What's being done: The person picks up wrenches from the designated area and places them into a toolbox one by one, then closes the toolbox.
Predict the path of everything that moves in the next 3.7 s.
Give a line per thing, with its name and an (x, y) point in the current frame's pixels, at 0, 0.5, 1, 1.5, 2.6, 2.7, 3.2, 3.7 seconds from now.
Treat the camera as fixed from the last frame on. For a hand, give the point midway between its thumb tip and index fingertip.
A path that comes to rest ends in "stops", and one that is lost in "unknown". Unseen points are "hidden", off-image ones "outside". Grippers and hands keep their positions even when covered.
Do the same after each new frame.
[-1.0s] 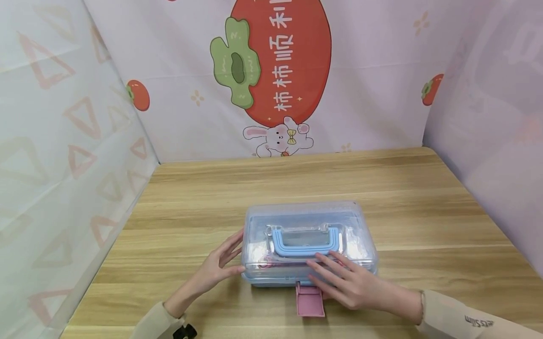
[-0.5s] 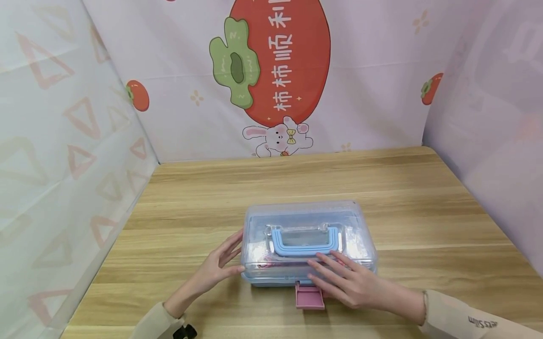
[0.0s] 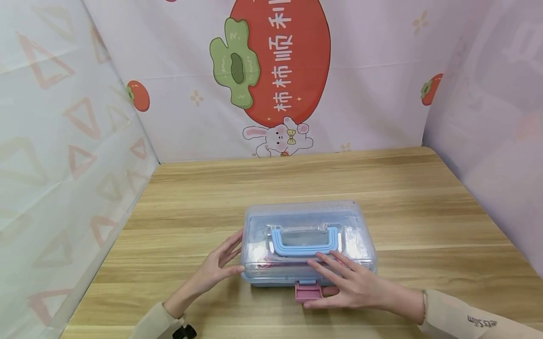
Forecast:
pink toolbox latch: (309, 293) (306, 285) (306, 283) (306, 283) (307, 286) (307, 284) (307, 283) (305, 278)
right hand: (312, 301) (314, 287) (312, 283) (312, 283) (306, 285) (305, 287) (306, 286) (306, 279)

